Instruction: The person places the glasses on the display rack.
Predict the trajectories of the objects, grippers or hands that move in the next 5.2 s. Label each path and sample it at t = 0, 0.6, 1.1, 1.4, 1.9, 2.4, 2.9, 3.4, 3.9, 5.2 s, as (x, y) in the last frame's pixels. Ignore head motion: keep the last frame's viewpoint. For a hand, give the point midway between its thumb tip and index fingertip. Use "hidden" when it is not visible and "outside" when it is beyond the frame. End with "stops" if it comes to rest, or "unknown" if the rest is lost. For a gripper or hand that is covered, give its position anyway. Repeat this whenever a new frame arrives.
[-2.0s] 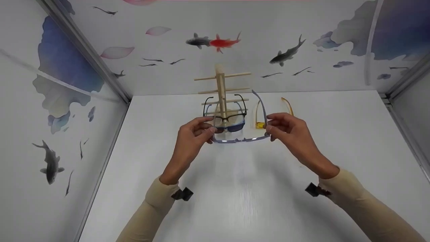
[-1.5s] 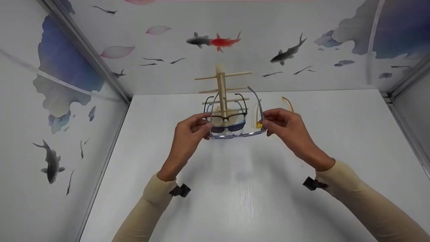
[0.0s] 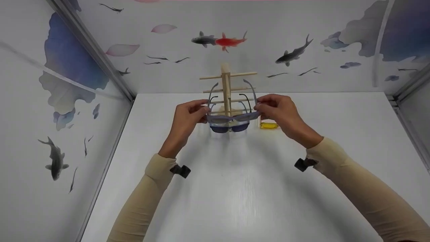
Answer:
gray-blue framed sunglasses: (233, 118) (233, 111) (230, 107) stops
left hand: (212, 106) (212, 101) (210, 97) (210, 97) (209, 98) (207, 100) (206, 114) (213, 125) (225, 131) (252, 138)
right hand: (258, 106) (257, 98) (255, 94) (254, 95) (253, 96) (256, 97) (274, 107) (287, 118) (293, 121) (307, 128)

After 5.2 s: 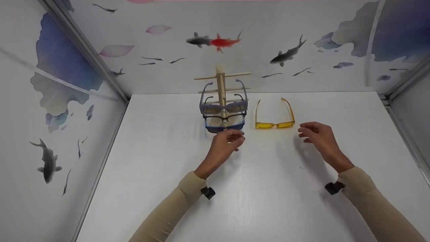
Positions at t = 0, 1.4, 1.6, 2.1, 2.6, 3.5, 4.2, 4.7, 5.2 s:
yellow sunglasses: (275, 125) (275, 125) (275, 125) (275, 125) (275, 125) (276, 127) (282, 137) (280, 145) (278, 152)
left hand: (247, 138) (269, 139) (268, 136) (265, 129) (263, 125) (263, 128) (265, 136) (258, 140) (258, 141)
right hand: (302, 127) (305, 125) (302, 124) (298, 122) (297, 121) (297, 123) (303, 132) (302, 137) (301, 143)

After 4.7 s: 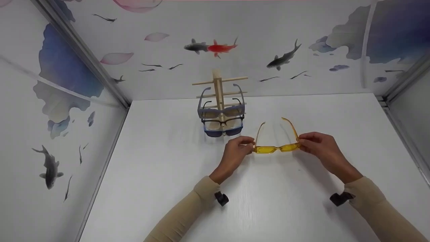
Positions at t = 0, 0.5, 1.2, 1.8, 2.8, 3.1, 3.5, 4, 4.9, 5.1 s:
yellow sunglasses: (277, 148) (276, 154) (275, 154) (279, 151) (283, 145) (283, 143) (284, 144) (284, 143) (266, 127) (257, 127)
left hand: (257, 143) (256, 144) (257, 142) (259, 140) (261, 132) (260, 128) (262, 127) (259, 124) (239, 110) (231, 110)
right hand: (300, 140) (299, 146) (300, 145) (303, 141) (308, 135) (311, 134) (311, 134) (312, 133) (298, 114) (290, 112)

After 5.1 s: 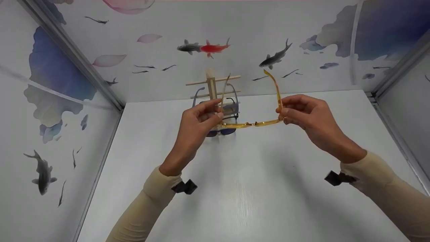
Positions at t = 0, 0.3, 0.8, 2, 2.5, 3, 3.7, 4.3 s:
yellow sunglasses: (251, 124) (243, 124) (229, 119) (213, 102) (213, 97) stops
left hand: (226, 109) (217, 110) (204, 107) (189, 92) (192, 88) (194, 89) (190, 93) (188, 112)
right hand: (283, 109) (275, 108) (258, 103) (239, 87) (240, 84) (241, 86) (251, 87) (271, 107)

